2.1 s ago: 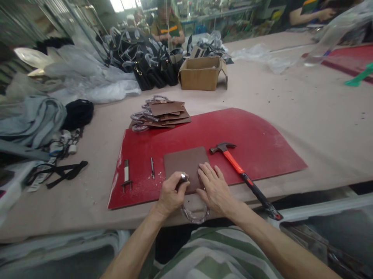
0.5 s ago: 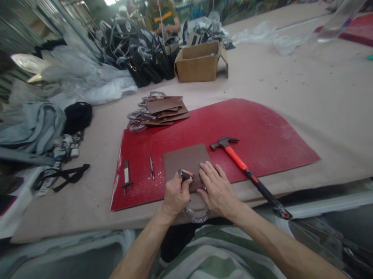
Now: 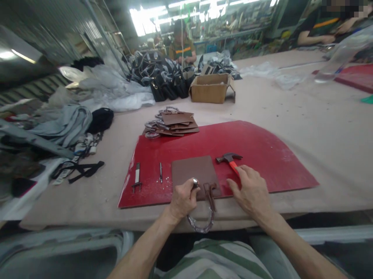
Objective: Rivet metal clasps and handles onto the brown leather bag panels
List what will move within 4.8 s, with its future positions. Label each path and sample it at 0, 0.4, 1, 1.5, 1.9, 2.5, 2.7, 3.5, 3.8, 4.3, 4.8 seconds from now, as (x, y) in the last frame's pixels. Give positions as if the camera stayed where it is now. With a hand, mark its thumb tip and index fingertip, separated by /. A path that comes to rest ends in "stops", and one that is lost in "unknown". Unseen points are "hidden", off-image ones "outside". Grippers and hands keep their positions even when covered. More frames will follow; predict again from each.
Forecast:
claw hammer with orange and black handle: (238, 172) (250, 190) (271, 171) (243, 173) (244, 176) (244, 176) (244, 176) (244, 176) (244, 176) (242, 174) (241, 177)
dark flat chisel punch: (195, 184) (196, 183) (196, 181) (197, 183) (197, 180) (153, 162) (154, 168) stops
thin round metal punch: (161, 172) (161, 172) (161, 172) (161, 172) (161, 172) (161, 172) (161, 170) (188, 178) (189, 179) (190, 179) (195, 182)
left hand: (196, 188)/(199, 185) (196, 188)/(199, 184) (196, 188)/(199, 183) (197, 187)/(199, 184) (198, 185)/(200, 184) (156, 166)/(152, 169) (166, 166)/(160, 172) (189, 176)/(187, 176) (189, 178)/(189, 177) (192, 182)/(194, 184) (195, 185)/(198, 186)
right hand: (230, 180)/(232, 172) (243, 183)/(245, 190) (250, 188)/(254, 197) (242, 173)/(246, 182) (203, 194)/(200, 178) (203, 197)/(199, 179) (202, 197)/(199, 179) (202, 198)/(199, 179) (202, 198)/(199, 180) (235, 178)/(236, 171) (236, 172)/(239, 181)

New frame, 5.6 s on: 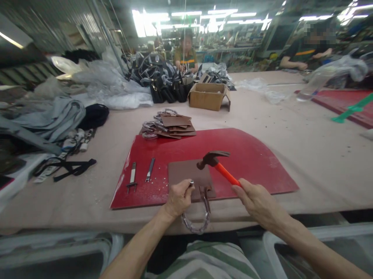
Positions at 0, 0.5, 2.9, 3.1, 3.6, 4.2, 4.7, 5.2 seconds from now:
brown leather bag panel with handle and clasp: (175, 121) (175, 121) (175, 121) (180, 121) (178, 123) (184, 134) (186, 134) (188, 145)
thin round metal punch: (192, 184) (192, 185) (165, 169) stops
stack of brown leather bag panels: (172, 129) (172, 129) (172, 129) (172, 129) (172, 129) (179, 141) (178, 137) (178, 137)
left hand: (192, 188)/(194, 190) (192, 186)/(194, 187) (161, 131)/(163, 131) (171, 116)/(170, 116) (178, 115)/(173, 119) (181, 123)/(173, 127) (168, 133)/(169, 133) (176, 163)/(179, 160)
right hand: (234, 187)/(241, 198) (199, 199)/(199, 181) (202, 177)/(205, 166) unknown

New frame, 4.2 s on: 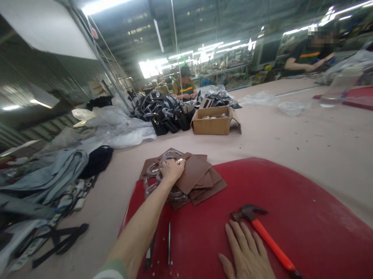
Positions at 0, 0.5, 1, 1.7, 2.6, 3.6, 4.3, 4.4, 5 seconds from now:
brown leather bag panel with handle and clasp: (191, 172) (193, 176) (197, 200) (218, 250) (221, 253) (220, 257) stops
two-pronged metal punch: (127, 256) (127, 256) (127, 256) (127, 256) (127, 256) outside outside outside outside
left hand: (185, 161)/(177, 165) (170, 179)/(172, 178) (183, 237)/(187, 227) outside outside outside/(159, 275) outside outside outside
right hand: (225, 252)/(228, 228) (225, 250)/(227, 227) (230, 250)/(227, 227) (233, 275)/(232, 242) outside/(207, 269) outside/(211, 266) outside/(210, 268) stops

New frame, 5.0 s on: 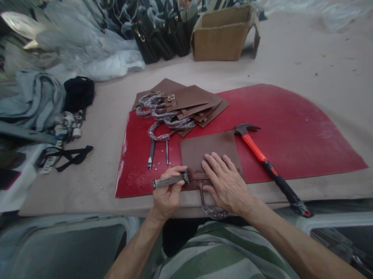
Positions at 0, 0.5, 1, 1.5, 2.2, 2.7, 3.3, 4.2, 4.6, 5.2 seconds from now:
claw hammer with orange and black handle: (264, 160) (264, 160) (264, 160) (264, 160) (264, 160) (264, 160) (264, 160) (264, 160) (263, 158) (282, 164)
two-pronged metal punch: (171, 181) (173, 179) (177, 176) (172, 173) (171, 177) (174, 181) (176, 186) (186, 176) (188, 171) (193, 167)
left hand: (181, 180)/(180, 176) (182, 179)/(181, 175) (184, 177)/(185, 173) (182, 175)/(182, 172) (181, 178)/(180, 174) (184, 181)/(184, 176) (184, 182)/(186, 178) (191, 176)/(194, 174) (191, 177)/(195, 175) (192, 177)/(199, 174)

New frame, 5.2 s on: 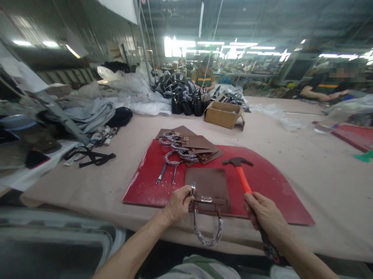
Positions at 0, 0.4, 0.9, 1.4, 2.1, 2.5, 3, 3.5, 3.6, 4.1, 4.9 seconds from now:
claw hammer with orange and black handle: (249, 196) (243, 202) (249, 196) (250, 200) stops
two-pronged metal punch: (193, 188) (193, 189) (191, 190) (190, 191) (185, 184) (210, 202) (212, 198) (213, 195) (214, 194) (213, 194) (219, 193)
left hand: (191, 196)/(196, 194) (191, 196)/(196, 194) (190, 196)/(196, 192) (190, 197)/(194, 194) (195, 191)/(197, 188) (217, 205)/(220, 200) (218, 202)/(221, 197) (219, 200)/(221, 197) (220, 199)/(222, 197) (220, 199)/(222, 197) (222, 201)/(225, 197)
right hand: (247, 192)/(249, 203) (246, 207)/(252, 217) (247, 199)/(255, 214) (224, 204)/(228, 188) (214, 214)/(223, 191) (213, 214)/(224, 190) unknown

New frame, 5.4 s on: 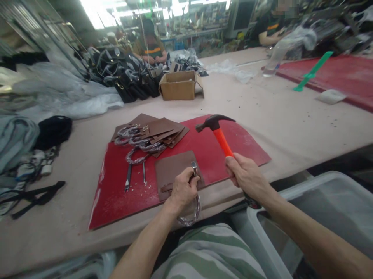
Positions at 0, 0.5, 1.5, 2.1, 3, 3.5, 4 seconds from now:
claw hammer with orange and black handle: (231, 157) (296, 153) (248, 172) (224, 165) stops
dark flat chisel punch: (128, 177) (128, 177) (128, 177) (128, 177) (128, 177) (126, 172) (122, 182)
two-pronged metal punch: (194, 168) (192, 170) (188, 170) (185, 166) (91, 177) stops
left hand: (196, 178)/(198, 177) (196, 179)/(199, 177) (196, 179)/(198, 179) (192, 175)/(195, 172) (117, 174)/(114, 178) (127, 179)/(125, 184) (161, 190)/(161, 189)
right hand: (226, 158)/(231, 170) (267, 168)/(271, 178) (244, 180)/(255, 186) (193, 194)/(194, 171) (194, 189)/(194, 170) (187, 189)/(187, 170) (189, 182)/(189, 182)

